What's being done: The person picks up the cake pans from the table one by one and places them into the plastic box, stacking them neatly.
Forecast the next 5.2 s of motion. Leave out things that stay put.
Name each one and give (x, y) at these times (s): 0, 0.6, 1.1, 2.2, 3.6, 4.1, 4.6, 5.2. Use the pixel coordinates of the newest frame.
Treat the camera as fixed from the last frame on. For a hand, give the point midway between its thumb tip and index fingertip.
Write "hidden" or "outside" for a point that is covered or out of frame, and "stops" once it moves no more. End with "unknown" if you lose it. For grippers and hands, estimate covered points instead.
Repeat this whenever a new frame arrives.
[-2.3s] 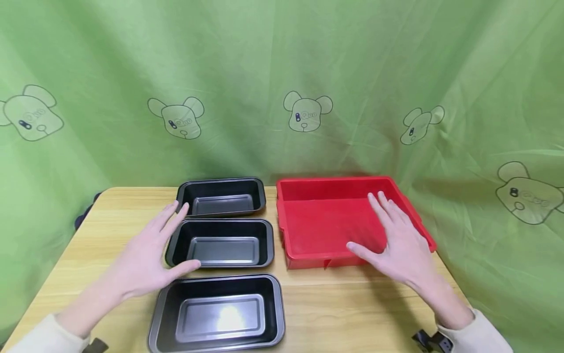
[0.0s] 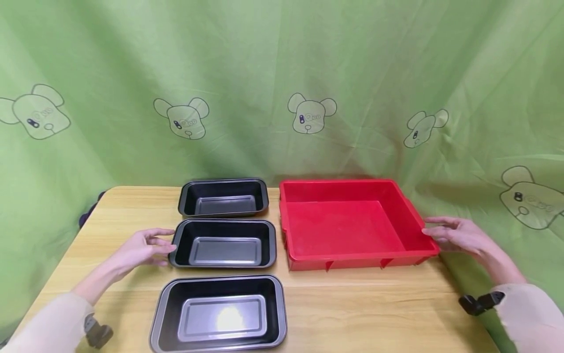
dark metal loaf pan: (224, 244) (224, 244) (224, 244) (222, 239) (241, 208) (260, 202) (279, 199) (300, 199)
left hand: (190, 240) (194, 235) (205, 238) (199, 232) (214, 205) (232, 199) (251, 196) (270, 196)

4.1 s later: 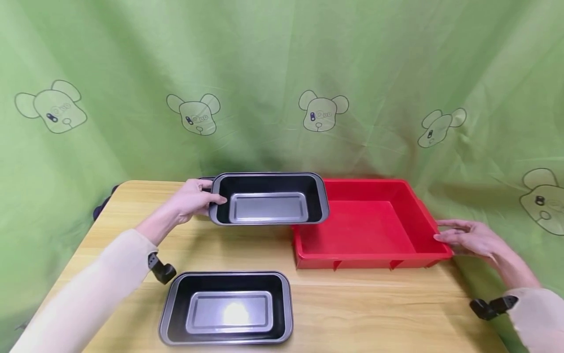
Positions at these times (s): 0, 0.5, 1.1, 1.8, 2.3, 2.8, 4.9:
dark metal loaf pan: (269, 199) (288, 197) (309, 197) (339, 199) (355, 205) (366, 212) (370, 229)
left hand: (241, 196) (260, 194) (279, 193) (307, 194) (325, 200) (338, 205) (342, 220)

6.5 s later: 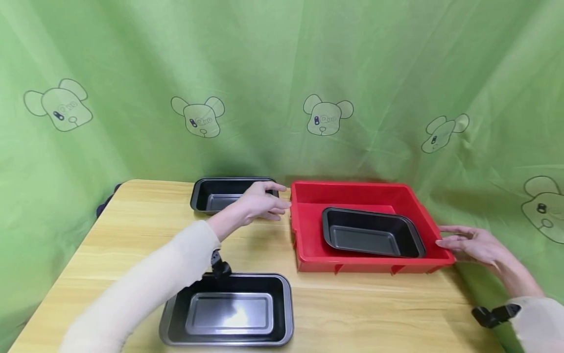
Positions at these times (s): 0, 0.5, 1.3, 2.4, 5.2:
dark metal loaf pan: (227, 310) (227, 310) (227, 310) (227, 310) (234, 278)
left hand: (303, 198) (265, 208) (209, 241) (204, 284) (203, 249)

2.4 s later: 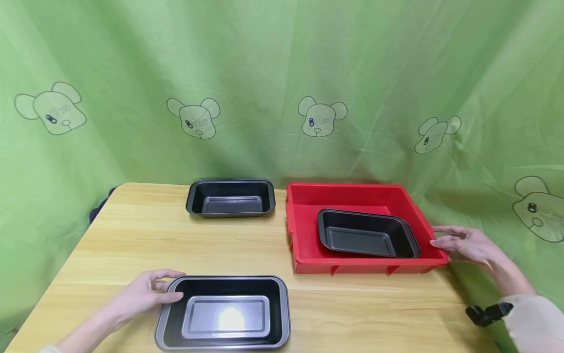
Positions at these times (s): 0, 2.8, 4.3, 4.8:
dark metal loaf pan: (224, 313) (227, 274) (270, 234) (283, 225)
left hand: (199, 284) (198, 250) (239, 213) (253, 206)

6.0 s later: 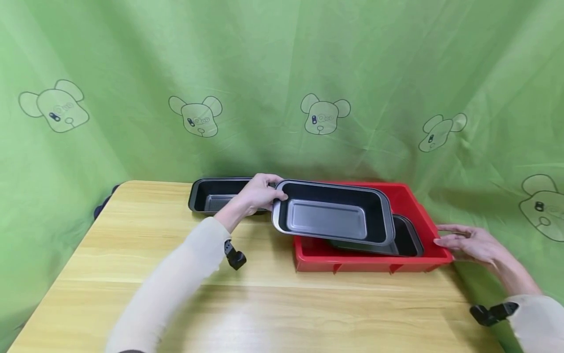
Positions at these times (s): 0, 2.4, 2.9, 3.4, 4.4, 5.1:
dark metal loaf pan: (332, 213) (374, 227) (374, 229) (374, 230) (371, 231) (370, 232)
left hand: (302, 192) (345, 205) (347, 206) (347, 208) (342, 209) (325, 195)

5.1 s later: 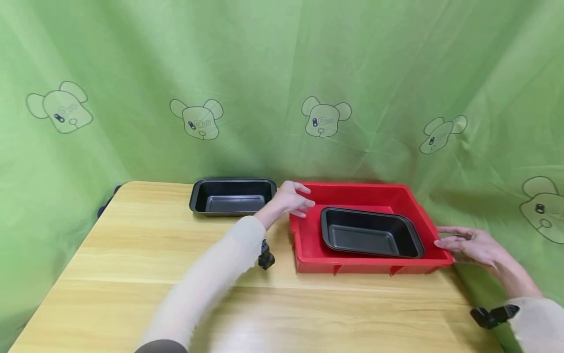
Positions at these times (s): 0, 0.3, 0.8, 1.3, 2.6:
left hand: (326, 198) (313, 192) (285, 184) (248, 179) (207, 190)

